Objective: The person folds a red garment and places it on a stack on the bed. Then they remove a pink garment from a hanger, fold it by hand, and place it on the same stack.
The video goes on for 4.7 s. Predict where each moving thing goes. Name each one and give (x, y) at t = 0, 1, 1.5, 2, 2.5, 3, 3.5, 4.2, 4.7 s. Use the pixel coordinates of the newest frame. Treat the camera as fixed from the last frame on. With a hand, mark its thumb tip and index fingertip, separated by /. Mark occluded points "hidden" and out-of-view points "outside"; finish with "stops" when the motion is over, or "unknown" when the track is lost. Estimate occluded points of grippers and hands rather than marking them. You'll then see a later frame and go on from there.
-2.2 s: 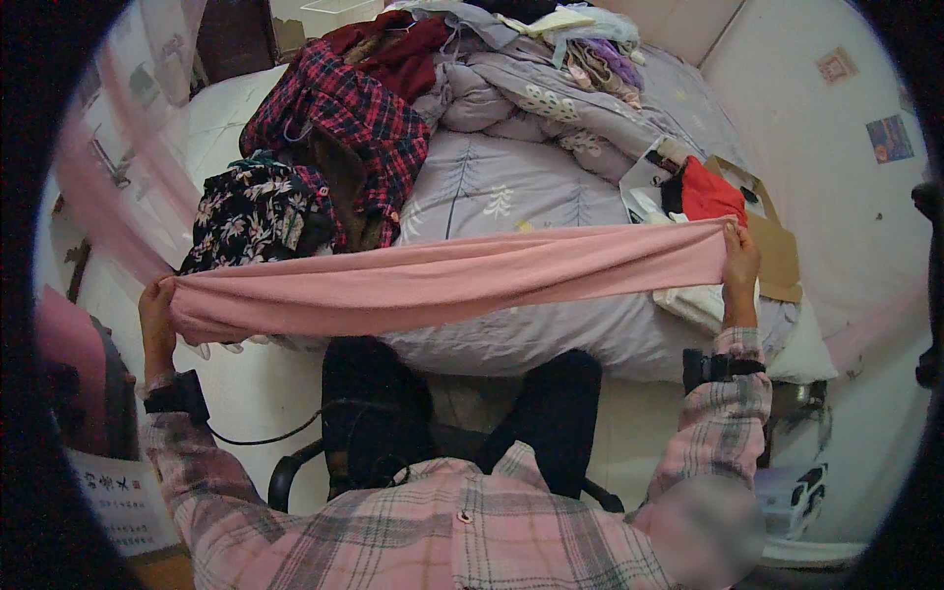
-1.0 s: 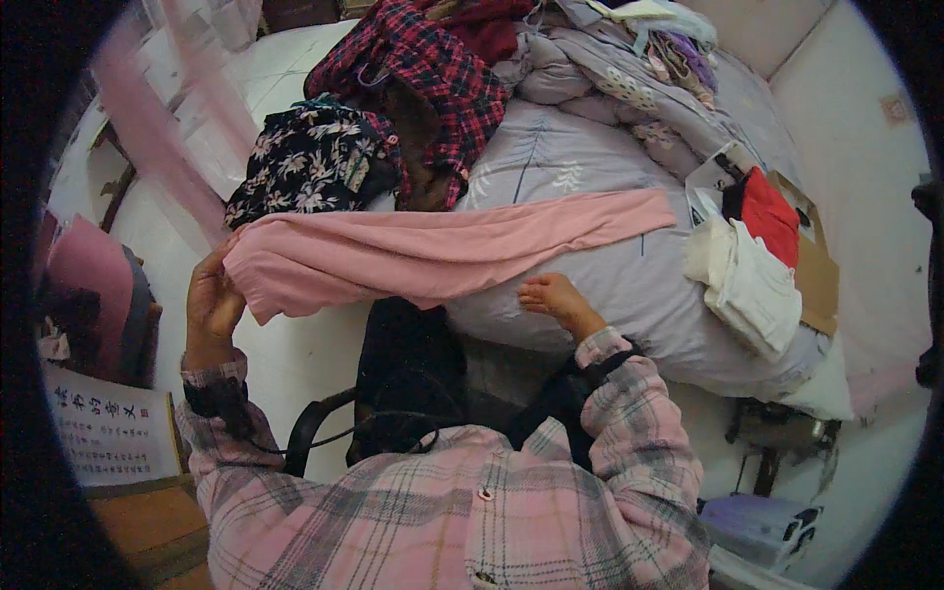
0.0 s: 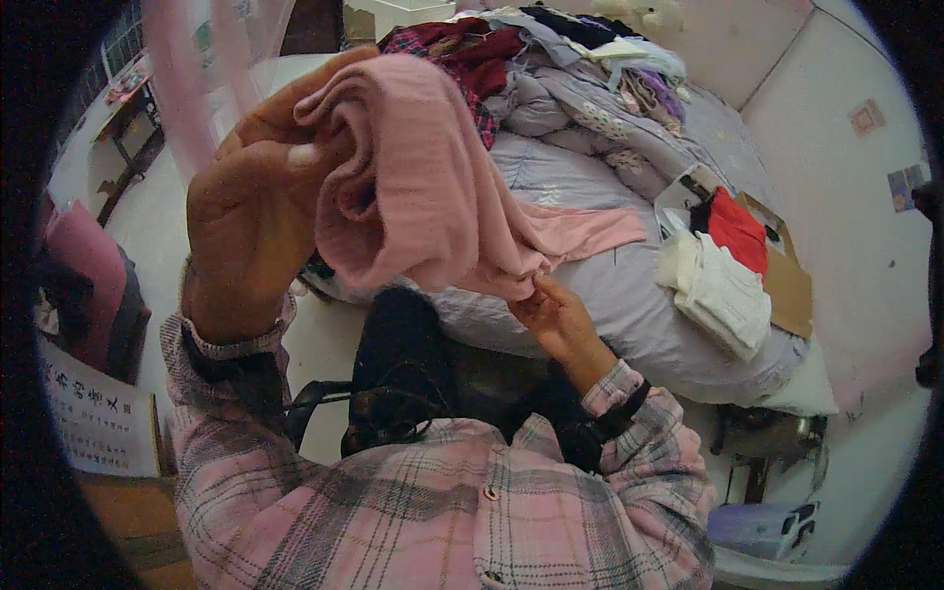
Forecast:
pink pants: (450, 206) (649, 150) (613, 139) (539, 133) (596, 159) (491, 191) (508, 186) (515, 182) (584, 246)
left hand: (298, 143)/(375, 58) (449, 152)/(520, 15) (264, 155)/(303, 70) (220, 153)/(240, 99) (101, 139)/(108, 115) unknown
right hand: (541, 274)/(527, 271) (653, 292)/(629, 273) (649, 282)/(630, 220) (610, 246)/(588, 231) (859, 163)/(832, 90) (773, 159)/(747, 96) (705, 221)/(698, 156) (644, 283)/(639, 287) (746, 289)/(786, 106)

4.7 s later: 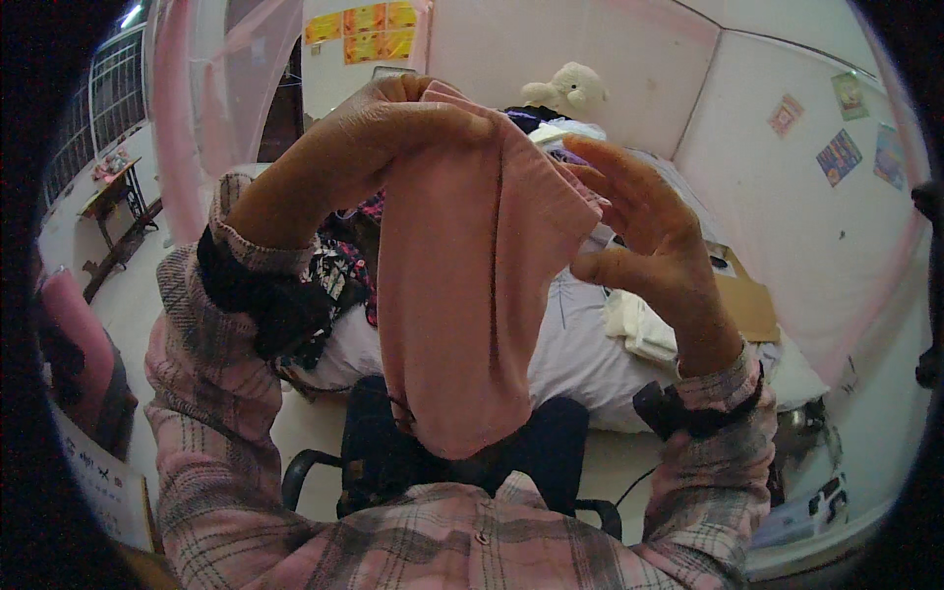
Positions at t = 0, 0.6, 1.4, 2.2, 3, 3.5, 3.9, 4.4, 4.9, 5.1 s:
pink pants: (465, 273) (454, 308) (462, 313) (480, 334) (471, 358) (470, 362) (467, 356) (480, 352) (481, 352) (474, 347)
left hand: (471, 125)/(476, 141) (444, 227)/(465, 188) (449, 231)/(472, 193) (446, 257)/(465, 221) (472, 315)/(484, 284) (479, 323)/(483, 295) (460, 324)/(474, 293) (438, 302)/(455, 268) (446, 293)/(461, 266) (452, 286)/(460, 262)
right hand: (576, 273)/(581, 151) (533, 338)/(537, 273) (513, 371)/(494, 281) (565, 375)/(586, 336) (572, 405)/(563, 389) (552, 412)/(543, 394) (536, 395)/(517, 363) (606, 344)/(593, 311) (595, 370)/(570, 319) (580, 395)/(548, 315)

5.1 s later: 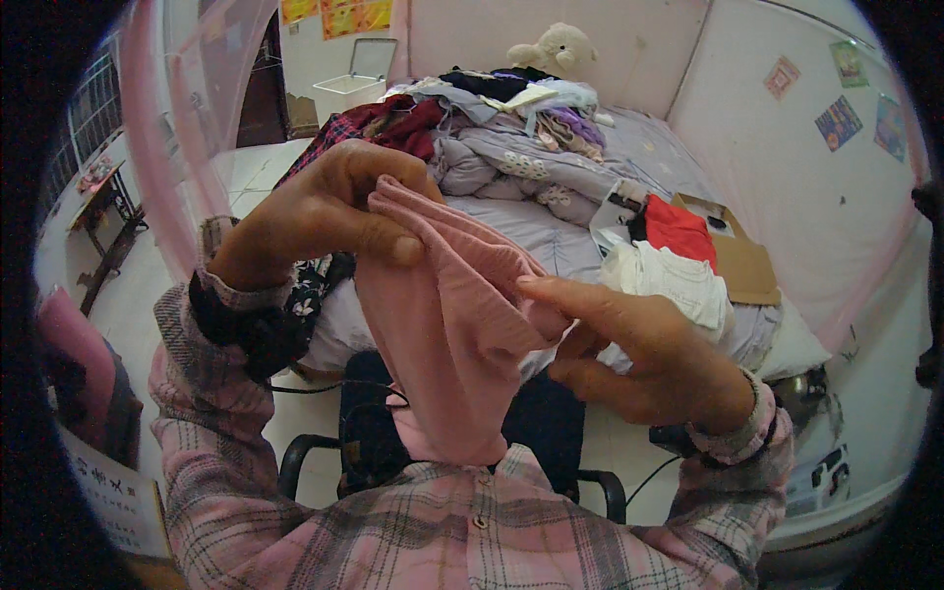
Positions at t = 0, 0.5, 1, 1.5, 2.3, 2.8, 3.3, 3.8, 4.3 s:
pink pants: (450, 324) (440, 320) (431, 322) (438, 326) (495, 231) (541, 229) (499, 235) (474, 230) (474, 264)
left hand: (419, 259)/(430, 230) (414, 250)/(428, 230) (412, 255)/(430, 231) (401, 265)/(420, 234) (450, 137)/(466, 104) (468, 111)/(487, 83) (453, 119)/(479, 103) (407, 113)/(432, 105) (446, 172)/(471, 158)
right hand: (572, 372)/(532, 285) (519, 343)/(515, 317) (538, 348)/(537, 318) (561, 318)/(561, 299) (653, 154)/(642, 73) (672, 137)/(656, 83) (622, 105)/(613, 92) (593, 152)/(572, 127) (559, 229)/(544, 145)

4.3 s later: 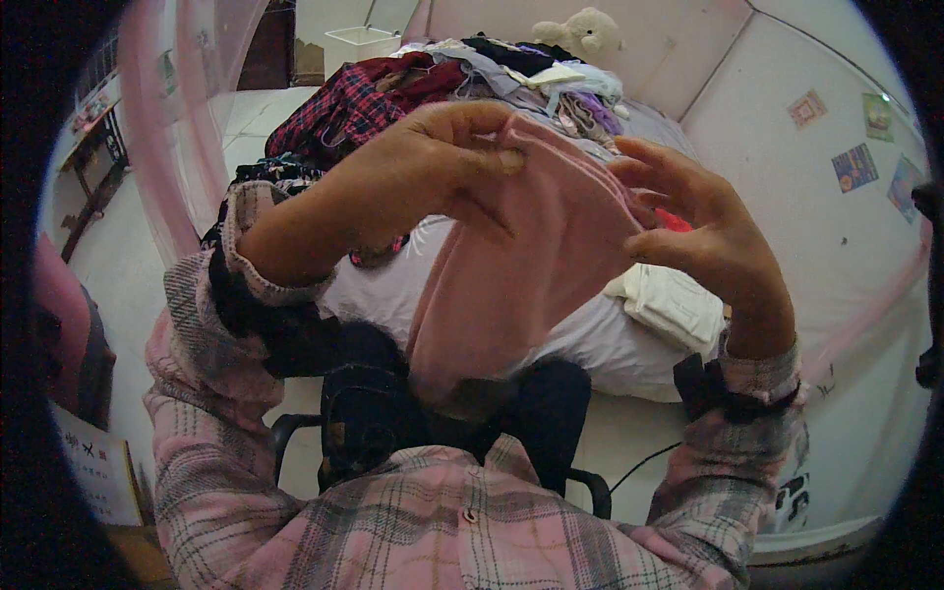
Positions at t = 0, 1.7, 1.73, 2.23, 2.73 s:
pink pants: (524, 265) (536, 305) (536, 305) (539, 304) (547, 311)
left hand: (516, 154)/(537, 141) (593, 184)/(603, 191) (593, 188)/(602, 195) (581, 194)/(591, 203) (602, 205)/(610, 206)
right hand: (626, 243)/(619, 144) (592, 218)/(614, 159) (592, 222)/(613, 162) (610, 190)/(626, 144) (596, 198)/(613, 188)

